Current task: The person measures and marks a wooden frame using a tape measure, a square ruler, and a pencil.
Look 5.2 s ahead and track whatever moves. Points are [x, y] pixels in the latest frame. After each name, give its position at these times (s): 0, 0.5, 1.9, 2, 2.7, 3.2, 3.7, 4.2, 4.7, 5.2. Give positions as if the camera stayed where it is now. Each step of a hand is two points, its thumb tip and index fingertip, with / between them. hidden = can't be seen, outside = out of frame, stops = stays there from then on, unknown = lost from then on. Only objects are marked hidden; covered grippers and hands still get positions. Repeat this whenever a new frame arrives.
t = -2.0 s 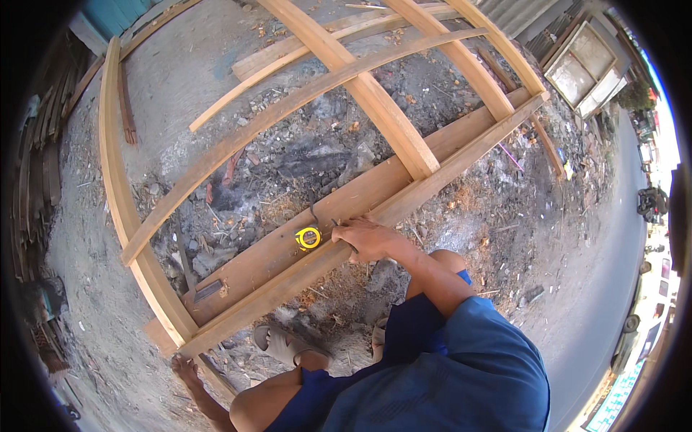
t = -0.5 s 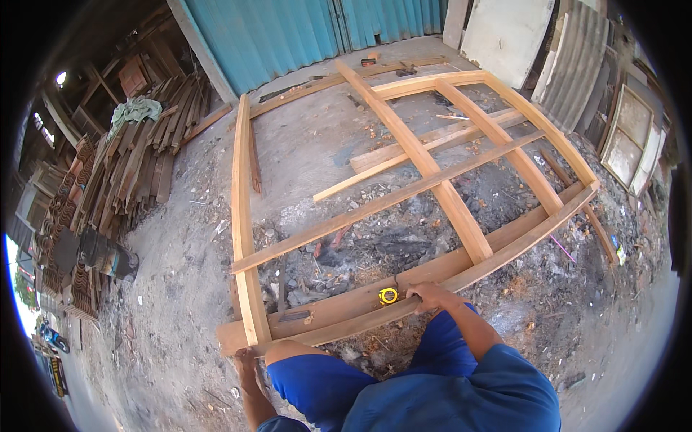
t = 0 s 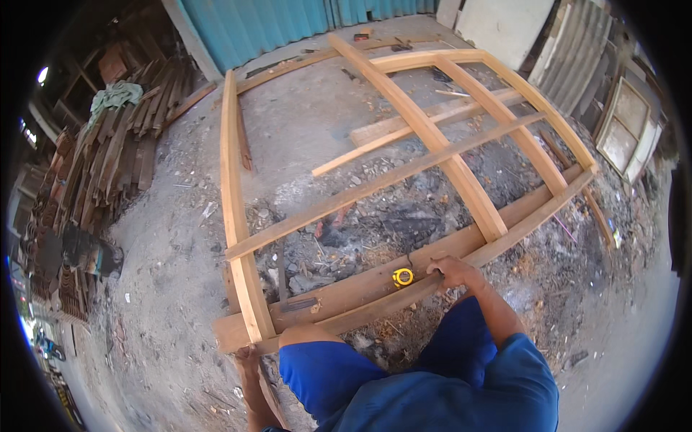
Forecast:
long wooden slat: [416, 292] [394, 300] [318, 326] [327, 325] [414, 287] [417, 270] [416, 270] [402, 285] [365, 292] [341, 312]
dark pencil: hidden [420, 275] [280, 326] [281, 324] [385, 328] [360, 297] hidden hidden hidden hidden
left hand: [252, 345]/[252, 351] [254, 346]/[253, 347] [256, 358]/[257, 360] [255, 357]/[256, 359] [266, 339]/[252, 327] [288, 335]/[280, 315] [250, 328]/[241, 321] [231, 344]/[224, 337] [211, 339]/[213, 328] [207, 352]/[213, 336]
right hand: [438, 293]/[430, 272] [406, 285]/[404, 268] [263, 329]/[266, 331] [263, 328]/[265, 328] [377, 316]/[368, 301] [351, 302]/[353, 281] [489, 238]/[484, 242] [487, 239]/[478, 240] [509, 232]/[498, 223] [507, 224]/[493, 216]

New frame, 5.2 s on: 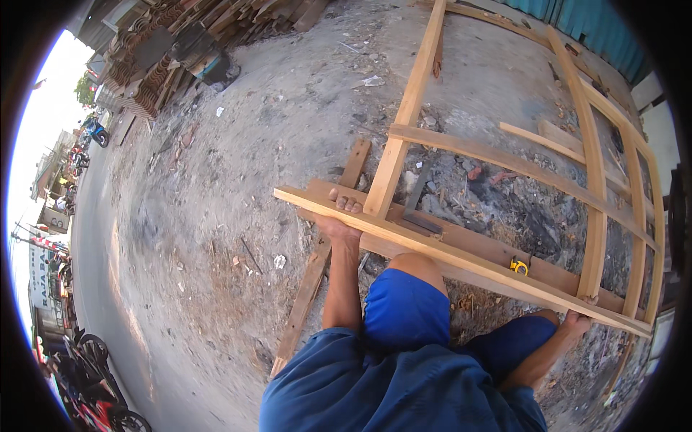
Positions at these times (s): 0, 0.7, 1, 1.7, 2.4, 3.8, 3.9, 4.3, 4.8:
long wooden slat: [470, 262] [475, 248] [471, 245] [474, 232] [484, 229] [486, 259] [489, 260] [485, 251] [473, 250]
dark pencil: hidden hidden hidden [609, 295] [627, 300] [606, 293] [608, 294] [603, 292] [601, 314]
left hand: [310, 202]/[334, 191] [332, 195]/[332, 185] [327, 193]/[333, 180] [287, 175]/[295, 167] [291, 182]/[295, 171] [263, 209]/[286, 195] [269, 206]/[291, 194] [276, 187]/[289, 179] [288, 186]/[304, 174]
right hand: [599, 310]/[597, 294] [598, 307]/[593, 295] [602, 310]/[597, 299] [597, 289]/[604, 284] [614, 286]/[618, 281] [601, 283]/[598, 281] [602, 285]/[599, 283] [601, 284]/[598, 280] [592, 300]/[594, 295]

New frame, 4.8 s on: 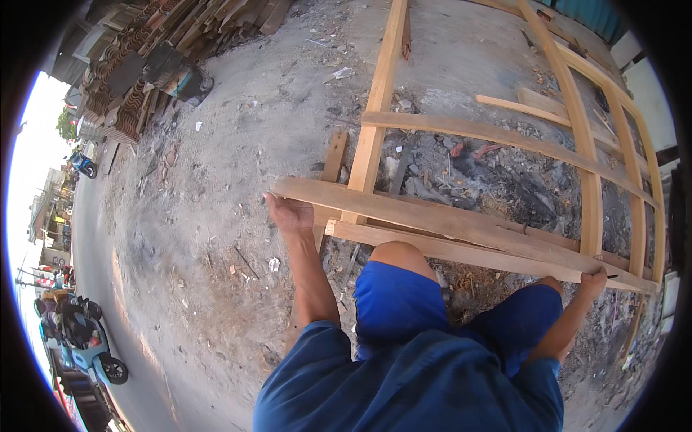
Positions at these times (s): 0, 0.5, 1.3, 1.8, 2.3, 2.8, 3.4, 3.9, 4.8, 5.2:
long wooden slat: [465, 228] [477, 251] [497, 259] [492, 258] [484, 256] [479, 252] [484, 257] [492, 265] [502, 261] [505, 262]
dark pencil: [609, 276] [609, 280] [558, 277] [504, 271] [501, 283] [503, 284] [504, 283] [495, 282] [506, 275] [510, 276]
left hand: [268, 191]/[282, 177] [309, 210]/[315, 202] [332, 223]/[331, 222] [343, 226]/[341, 223] [346, 237]/[344, 231] [347, 233]/[343, 229] [346, 234]/[344, 231] [330, 232]/[329, 235] [314, 216]/[314, 218] [333, 220]/[329, 217]
right hand: [598, 263]/[599, 258] [609, 272]/[602, 275] [594, 269]/[600, 273] [502, 275]/[506, 249] [503, 278]/[506, 253] [506, 279]/[507, 252] [507, 279]/[506, 253] [500, 278]/[495, 253] [514, 269]/[510, 256] [520, 271]/[516, 254]

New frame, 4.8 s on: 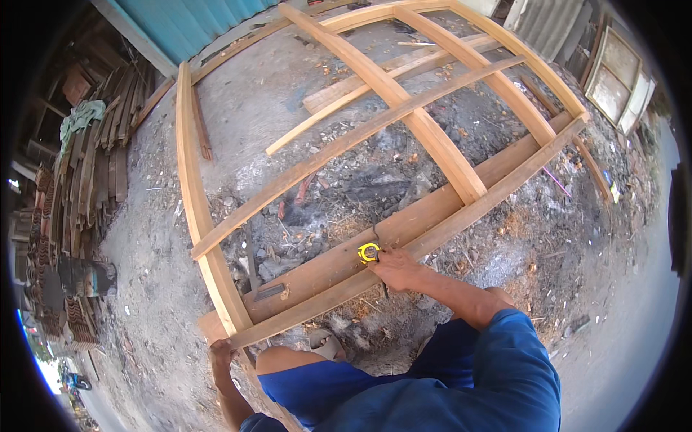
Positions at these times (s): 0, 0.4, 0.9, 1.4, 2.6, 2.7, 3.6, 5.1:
long wooden slat: [384, 270] [388, 268] [380, 268] [396, 254] [391, 258] [389, 260] [313, 307] [273, 313]
dark pencil: [385, 286] [394, 280] [383, 276] [371, 286] [375, 281] [374, 282] [281, 293] [257, 315]
left hand: [228, 340]/[230, 340] [241, 334]/[239, 333] [235, 342]/[230, 338] [221, 335]/[225, 340] [223, 334]/[226, 337] [224, 338]/[225, 340] [245, 339]/[243, 336] [245, 348]/[248, 343]
right hand: [388, 275]/[377, 268] [399, 269]/[385, 259] [382, 280]/[371, 263] [382, 275]/[370, 271] [382, 276]/[372, 270] [381, 279]/[373, 270] [268, 294]/[273, 291] [251, 325]/[254, 329]

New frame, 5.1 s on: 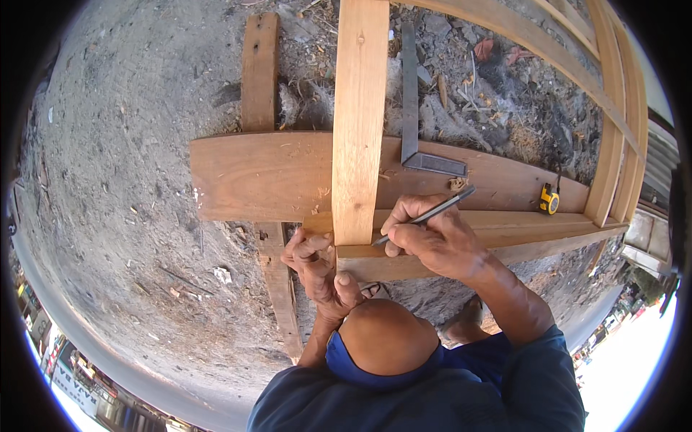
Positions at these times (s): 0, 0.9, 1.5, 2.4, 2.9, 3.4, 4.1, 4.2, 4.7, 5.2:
long wooden slat: [503, 251] [501, 251] [514, 255] [524, 244] [566, 230] [553, 225] [544, 225] [545, 224] [547, 233] [550, 234]
dark pencil: [425, 216] [428, 216] [491, 237] hidden hidden hidden [601, 215] stops
left hand: [349, 274]/[336, 248] [348, 275]/[336, 248] [348, 268]/[336, 245] [309, 268]/[286, 239] [556, 248]/[560, 216] [541, 242]/[547, 220] [530, 244]/[537, 222] [530, 244]/[538, 223] [534, 251]/[546, 229] [540, 251]/[549, 229]
right hand: [398, 232]/[392, 237] [397, 232]/[392, 238] [447, 224]/[443, 203] [478, 258]/[478, 230] [450, 266]/[445, 243] [540, 329]/[524, 316] [597, 217]/[594, 218] [598, 217]/[594, 219] [597, 225]/[593, 225] [596, 226]/[593, 225]

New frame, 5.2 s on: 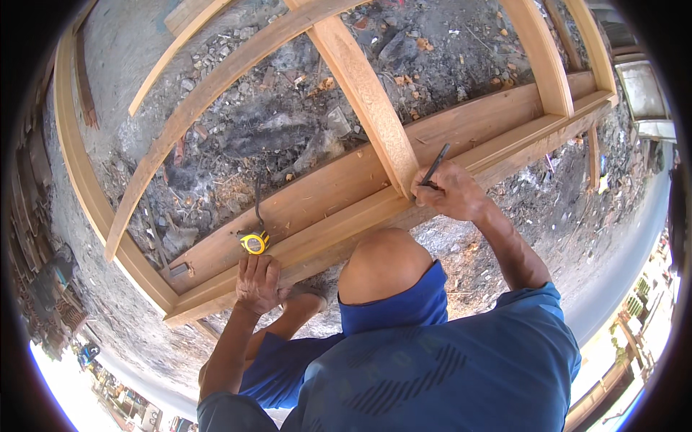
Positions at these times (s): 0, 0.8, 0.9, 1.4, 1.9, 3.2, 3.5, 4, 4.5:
dark pencil: [431, 170] [432, 166] [431, 168] [433, 166] [433, 166] [457, 165] [452, 165] stops
right hand: [422, 194]/[420, 192] [422, 189]/[423, 191] [421, 189]/[423, 191] [421, 189]/[423, 191] [422, 190]/[425, 191] [445, 185]/[442, 185] stops

